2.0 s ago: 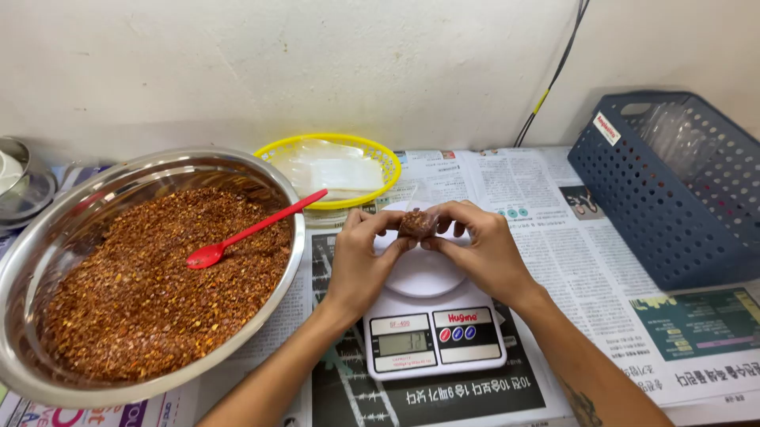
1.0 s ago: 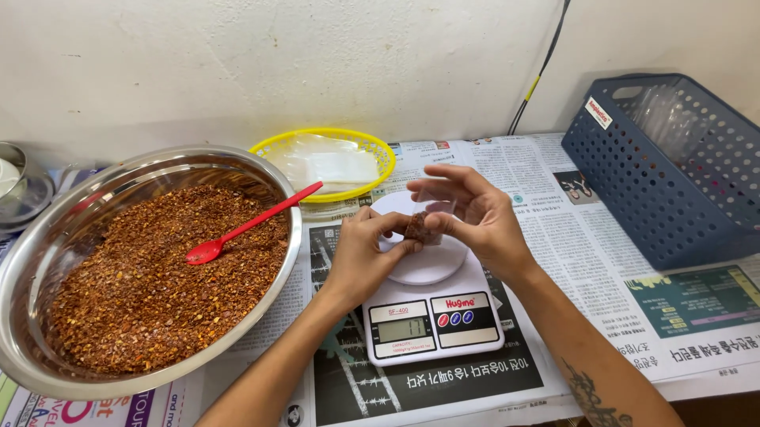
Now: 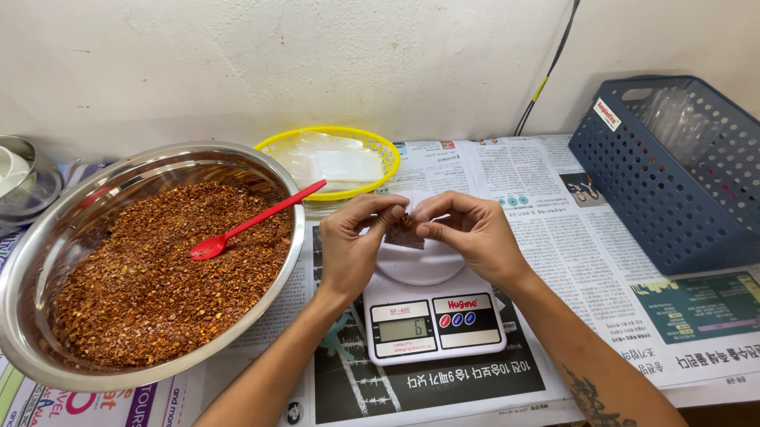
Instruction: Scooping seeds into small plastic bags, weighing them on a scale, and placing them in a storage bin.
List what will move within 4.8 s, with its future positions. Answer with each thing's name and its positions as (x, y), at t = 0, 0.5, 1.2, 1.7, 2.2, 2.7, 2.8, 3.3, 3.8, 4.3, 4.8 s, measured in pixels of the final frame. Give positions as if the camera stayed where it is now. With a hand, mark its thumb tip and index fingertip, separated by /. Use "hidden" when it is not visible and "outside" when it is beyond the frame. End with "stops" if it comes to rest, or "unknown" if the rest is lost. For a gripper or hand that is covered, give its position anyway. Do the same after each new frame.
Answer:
small clear plastic bag of seeds: (405, 230) (413, 238) (410, 226) (413, 229) (415, 239) (417, 247) (418, 247) (419, 237) stops
left hand: (402, 203)/(408, 198) (410, 213)/(416, 209) (432, 245)/(418, 201) (437, 246)/(426, 212) (417, 210)/(417, 205) (418, 215)/(414, 221) (418, 215)/(414, 223) (406, 201)/(404, 193) (381, 194)/(374, 186) (367, 202)/(365, 165) (394, 215)/(384, 195)
right hand: (415, 228)/(418, 218) (429, 213)/(431, 182) (453, 190)/(467, 170) (422, 217)/(424, 213) (415, 221)/(418, 215) (416, 222)/(419, 220) (414, 223)/(418, 220) (428, 205)/(420, 200) (472, 168)/(469, 169) (477, 174)/(485, 151) (470, 177)/(467, 187)

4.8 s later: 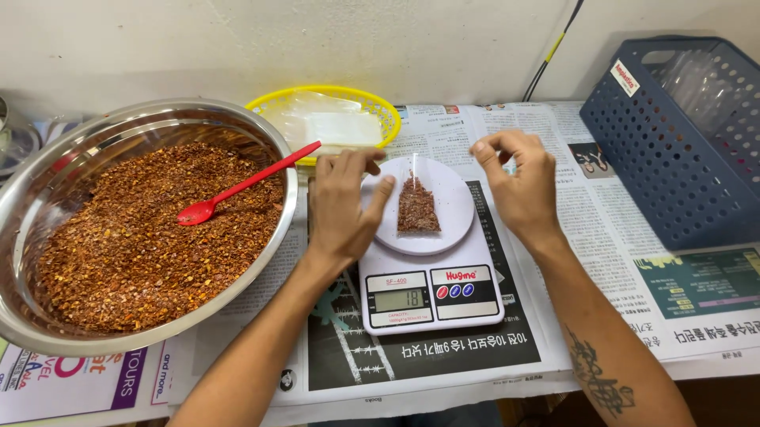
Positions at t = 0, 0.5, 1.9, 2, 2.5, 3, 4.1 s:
small clear plastic bag of seeds: (417, 203) (418, 206) (385, 176) (394, 185) (31, 119) (117, 156) (120, 170)
red plastic spoon: (243, 186) (243, 186) (243, 186) (243, 186) (243, 186) (301, 138) (231, 125)
left hand: (393, 181)/(383, 160) (432, 233)/(404, 142) (405, 182)/(401, 162) (418, 193)/(415, 174) (90, 120)/(78, 107) (171, 188)/(152, 173) (174, 188)/(140, 190)
right hand: (476, 141)/(472, 153) (422, 182)/(424, 176) (434, 117)/(447, 130) (442, 118)/(440, 118) (246, 161)/(238, 157) (298, 133)/(295, 133) (240, 123)/(229, 124)

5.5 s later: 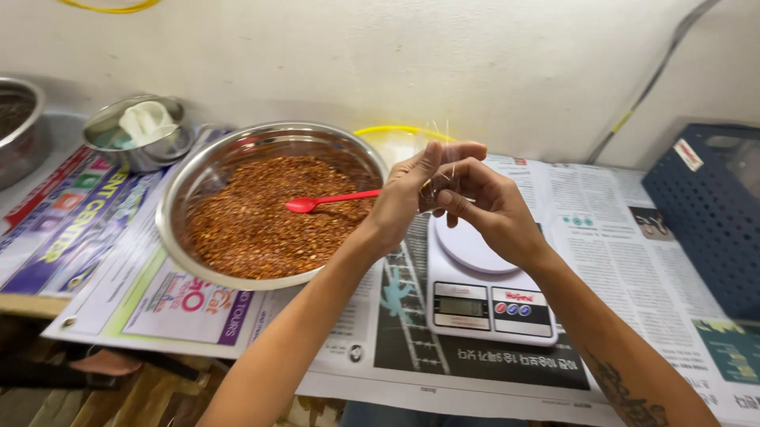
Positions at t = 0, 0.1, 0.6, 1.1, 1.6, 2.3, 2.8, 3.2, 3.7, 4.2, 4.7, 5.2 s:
small clear plastic bag of seeds: (437, 184) (464, 190) (518, 187) (493, 219) (494, 232) (489, 232) (487, 228) (487, 228) (487, 228) (485, 219) (290, 138) (276, 171)
red plastic spoon: (335, 198) (335, 198) (335, 198) (335, 198) (335, 198) (335, 198) (335, 198) (335, 198) (335, 198) (335, 198) (335, 198) (380, 165)
left hand: (439, 139)/(477, 143) (459, 139)/(508, 140) (510, 199)/(512, 177) (490, 199)/(490, 198) (496, 217)/(494, 214) (489, 212)/(478, 196) (451, 167)/(441, 163) (454, 171)/(446, 168) (491, 226)/(476, 175) (500, 234)/(470, 168) (324, 145)/(323, 130) (284, 189)/(277, 183)
right hand: (437, 195)/(433, 183) (473, 180)/(461, 181) (526, 170)/(523, 172) (502, 205)/(499, 204) (496, 225)/(504, 205) (502, 219)/(511, 198) (553, 180)/(548, 174) (550, 181)/(545, 181) (506, 204)/(514, 199) (501, 209)/(502, 195) (364, 172)/(360, 167) (388, 162)/(385, 165)

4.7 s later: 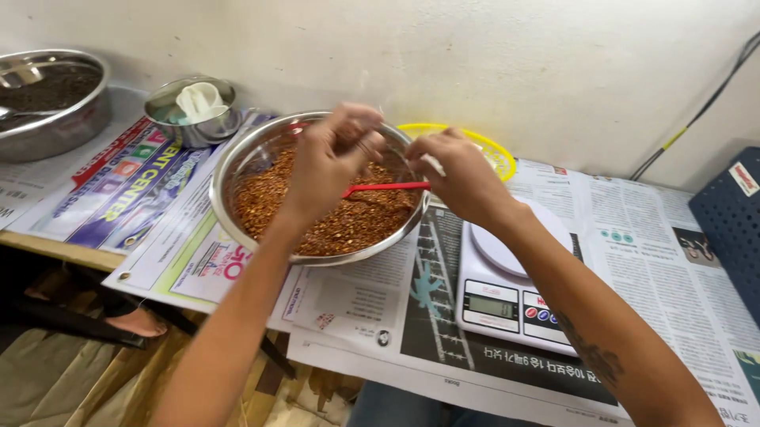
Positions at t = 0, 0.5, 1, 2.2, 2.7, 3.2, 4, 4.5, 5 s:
small clear plastic bag of seeds: (351, 126) (325, 157) (328, 162) (277, 147) (408, 172) (566, 175) (531, 213) (530, 221) (536, 216)
red plastic spoon: (380, 187) (425, 161) (424, 131) (404, 159) (374, 201) stops
left hand: (382, 135)/(382, 121) (330, 175)/(325, 169) (350, 188)/(337, 181) (303, 137)/(287, 136) (401, 131)/(439, 133) (561, 171)/(564, 154) (534, 198)/(536, 189) (535, 229)/(531, 206) (538, 220)/(530, 193)
right hand: (412, 166)/(410, 161) (436, 159)/(432, 162) (438, 122)/(423, 129) (408, 155)/(409, 157) (411, 192)/(408, 172) (565, 173)/(564, 167) (527, 220)/(541, 192) (543, 209)/(543, 210) (544, 210)/(549, 206)

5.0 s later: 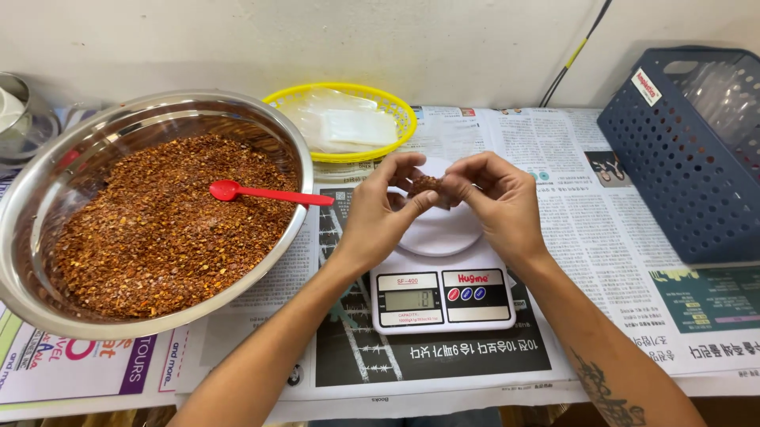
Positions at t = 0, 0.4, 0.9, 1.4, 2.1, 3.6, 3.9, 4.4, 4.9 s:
small clear plastic bag of seeds: (432, 190) (428, 199) (431, 208) (428, 217) (428, 216) (424, 211) (425, 211) (382, 209) (91, 184)
red plastic spoon: (270, 195) (270, 195) (270, 195) (270, 195) (270, 195) (270, 195) (270, 195) (270, 195) (275, 171)
left hand: (437, 193)/(423, 160) (435, 182)/(437, 179) (431, 187)/(433, 184) (417, 198)/(418, 192) (423, 201)/(419, 196) (401, 183)/(387, 145) (435, 222)/(418, 154) (380, 202)/(398, 187) (133, 197)/(119, 161)
right hand: (442, 178)/(446, 173) (441, 178)/(445, 170) (436, 181)/(436, 186) (436, 196)/(450, 160) (431, 202)/(445, 170) (467, 157)/(470, 160) (434, 191)/(448, 161) (419, 145)/(400, 161) (270, 187)/(261, 177)

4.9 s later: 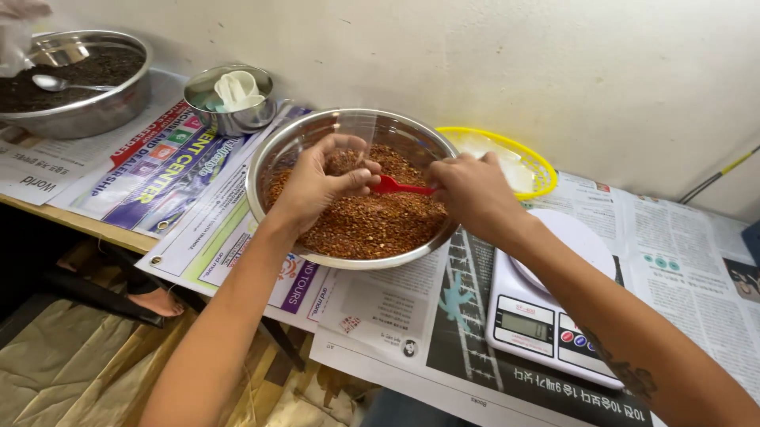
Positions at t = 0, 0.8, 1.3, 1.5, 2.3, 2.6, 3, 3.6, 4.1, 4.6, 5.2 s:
small clear plastic bag of seeds: (349, 157) (375, 173) (377, 176) (377, 177) (373, 169) (365, 155) (328, 151) (349, 155) (365, 162) (365, 162) (371, 167)
red plastic spoon: (416, 190) (459, 112) (431, 154) (428, 161) (427, 158) (458, 120) (462, 140) (441, 130) (440, 111) (460, 97) (432, 145)
left hand: (369, 173)/(364, 147) (388, 199)/(392, 179) (391, 199)/(394, 183) (391, 199)/(391, 187) (385, 186)/(386, 173) (368, 179)/(370, 153) (322, 138)/(339, 136) (346, 147)/(362, 135) (385, 180)/(388, 153) (384, 183)/(385, 160) (374, 188)/(384, 172)
right hand: (437, 197)/(434, 188) (464, 87)/(454, 103) (439, 145)/(430, 149) (443, 150)/(429, 158) (452, 157)/(441, 151) (476, 123)/(469, 118) (477, 136)/(467, 139) (470, 135)/(466, 132) (460, 87)/(442, 104) (473, 81)/(469, 88) (461, 135)/(456, 141)

